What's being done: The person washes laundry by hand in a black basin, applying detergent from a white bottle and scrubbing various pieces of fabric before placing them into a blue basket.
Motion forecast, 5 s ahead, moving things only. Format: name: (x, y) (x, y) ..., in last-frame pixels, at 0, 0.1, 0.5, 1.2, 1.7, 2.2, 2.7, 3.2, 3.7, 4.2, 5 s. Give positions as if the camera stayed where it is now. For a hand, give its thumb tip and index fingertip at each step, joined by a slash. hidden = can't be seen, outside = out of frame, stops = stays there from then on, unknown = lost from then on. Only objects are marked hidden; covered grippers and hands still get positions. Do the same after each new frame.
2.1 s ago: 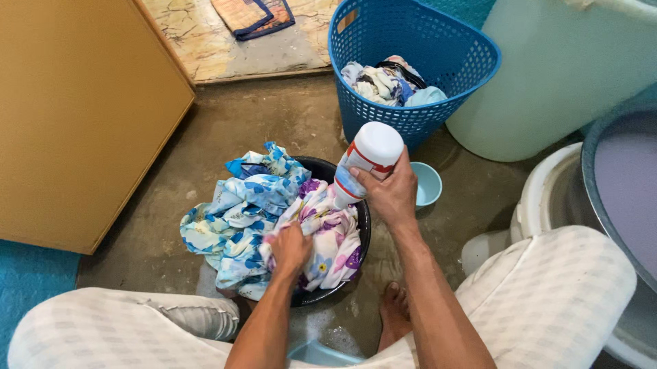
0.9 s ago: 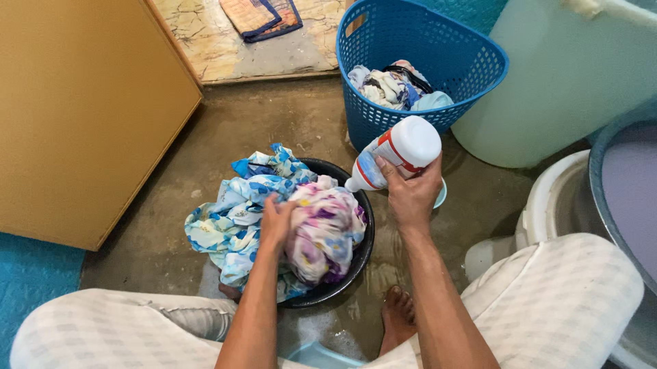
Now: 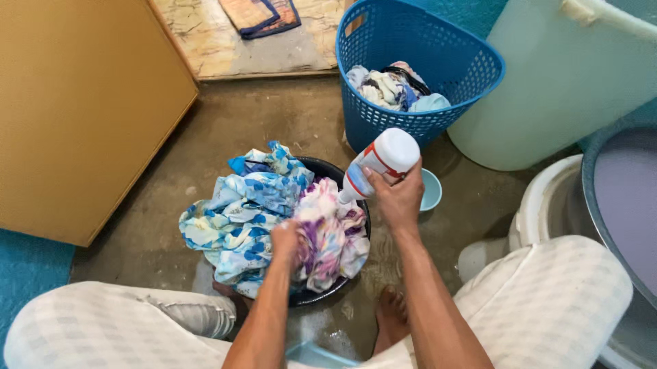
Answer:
pink and purple floral cloth: (328, 234) (321, 231) (303, 224) (321, 244) (295, 214) (302, 224) (311, 245) (319, 256) (324, 260) (294, 241) (332, 245)
left hand: (297, 222)/(298, 227) (280, 214)/(281, 215) (245, 189)/(245, 181) (329, 249)/(295, 222) (266, 199)/(264, 181) (247, 206)/(240, 189) (300, 223)/(300, 223) (328, 240)/(318, 242) (314, 225)/(310, 224) (255, 218)/(248, 212) (316, 232)/(315, 231)

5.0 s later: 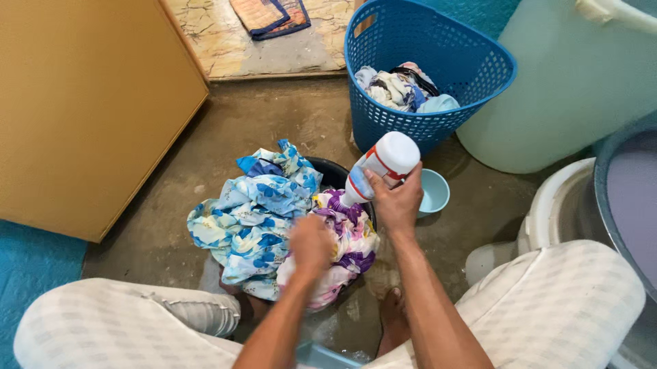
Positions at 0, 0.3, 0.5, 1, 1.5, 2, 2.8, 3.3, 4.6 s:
white detergent bottle with red label: (382, 167) (374, 172) (380, 172) (384, 159) (386, 195) (408, 232) (414, 242) stops
pink and purple floral cloth: (337, 244) (339, 250) (340, 254) (338, 228) (342, 243) (331, 232) (341, 239) (330, 240) (322, 211)
left hand: (321, 231)/(320, 230) (334, 261)/(319, 262) (326, 238)/(315, 240) (350, 253)/(349, 226) (334, 254)/(318, 241) (286, 198)/(286, 197) (325, 228)/(313, 238) (322, 261)/(319, 256) (322, 193)/(320, 192)
right hand: (366, 171)/(395, 158) (359, 176)/(386, 159) (366, 175)/(399, 156) (371, 164)/(402, 145) (390, 187)/(416, 192) (423, 235)/(406, 230) (416, 257)/(401, 259) (334, 251)/(341, 233) (334, 227)/(321, 197)

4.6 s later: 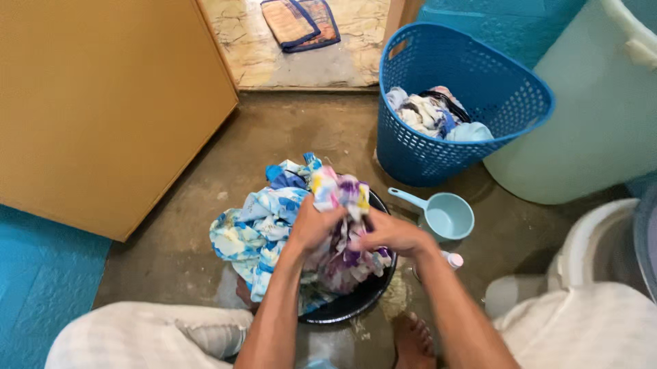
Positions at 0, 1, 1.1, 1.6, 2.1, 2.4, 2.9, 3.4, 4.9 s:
pink and purple floral cloth: (345, 228) (337, 246) (339, 251) (339, 246) (346, 249) (348, 243) (353, 228) (358, 233) (352, 247)
left hand: (347, 209)/(344, 207) (325, 236)/(312, 226) (317, 248)/(307, 235) (339, 281)/(324, 255) (338, 279)/(335, 258) (342, 246)/(341, 247) (361, 225)/(346, 192) (360, 250)/(362, 215) (380, 255)/(382, 210)
right hand: (357, 245)/(344, 212) (358, 218)/(348, 220) (360, 215)/(366, 210) (335, 252)/(354, 226) (339, 253)/(351, 234) (351, 254)/(348, 230) (357, 197)/(346, 179) (381, 209)/(360, 209) (367, 218)/(355, 212)

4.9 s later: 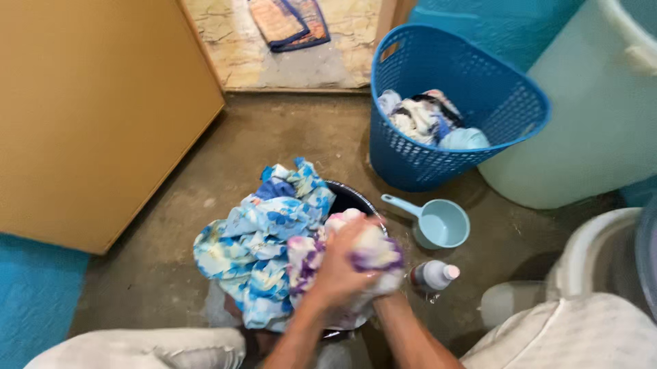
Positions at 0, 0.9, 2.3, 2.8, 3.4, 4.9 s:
pink and purple floral cloth: (347, 261) (347, 266) (351, 254) (340, 248) (349, 252) (349, 249)
left hand: (375, 272)/(378, 226) (355, 257)/(330, 213) (343, 277)/(338, 248) (364, 249)/(348, 232) (358, 252)/(336, 217) (350, 260)/(354, 228)
right hand: (362, 229)/(350, 223) (340, 224)/(335, 216) (371, 226)/(363, 227) (350, 236)/(340, 235) (345, 237)/(340, 218) (389, 214)/(379, 204)

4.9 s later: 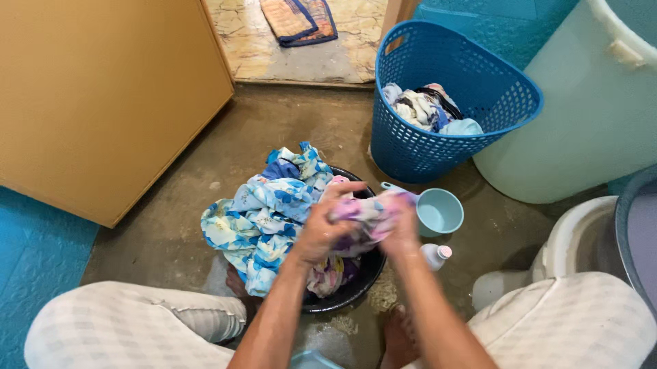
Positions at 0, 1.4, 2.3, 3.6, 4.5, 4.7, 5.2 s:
pink and purple floral cloth: (354, 228) (340, 232) (362, 219) (361, 230) (346, 245) (344, 244) (337, 245)
left hand: (356, 232)/(360, 205) (389, 243)/(386, 220) (338, 232)/(327, 212) (349, 226)/(351, 199) (352, 265)/(336, 228) (350, 270)/(314, 227) (307, 223)/(317, 219)
right hand: (393, 198)/(384, 189) (368, 203)/(356, 209) (428, 172)/(409, 172) (402, 192)/(400, 196) (351, 254)/(353, 233) (360, 229)/(352, 223) (358, 218)/(362, 212)

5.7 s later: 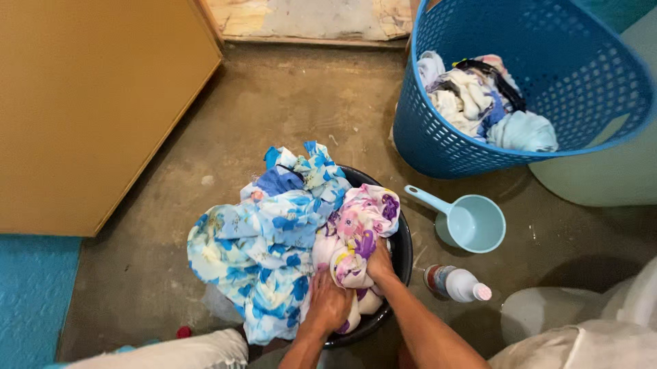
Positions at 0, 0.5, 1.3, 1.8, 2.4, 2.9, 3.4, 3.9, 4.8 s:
pink and purple floral cloth: (354, 246) (354, 244) (343, 316) (360, 271) (346, 278) (368, 276) (380, 261) (365, 286) (362, 287)
left hand: (352, 285)/(342, 265) (357, 272)/(359, 259) (356, 249)/(347, 265) (337, 292)/(329, 247) (325, 249)/(325, 242) (366, 306)/(345, 256) (414, 302)/(390, 252) (360, 275)/(349, 233) (360, 260)/(348, 249)
right hand: (361, 240)/(368, 226) (354, 242)/(359, 234) (346, 295)/(343, 261) (429, 221)/(418, 208) (365, 258)/(378, 214) (401, 220)/(389, 208) (390, 229)/(371, 227) (355, 250)/(354, 225) (382, 238)/(375, 243)

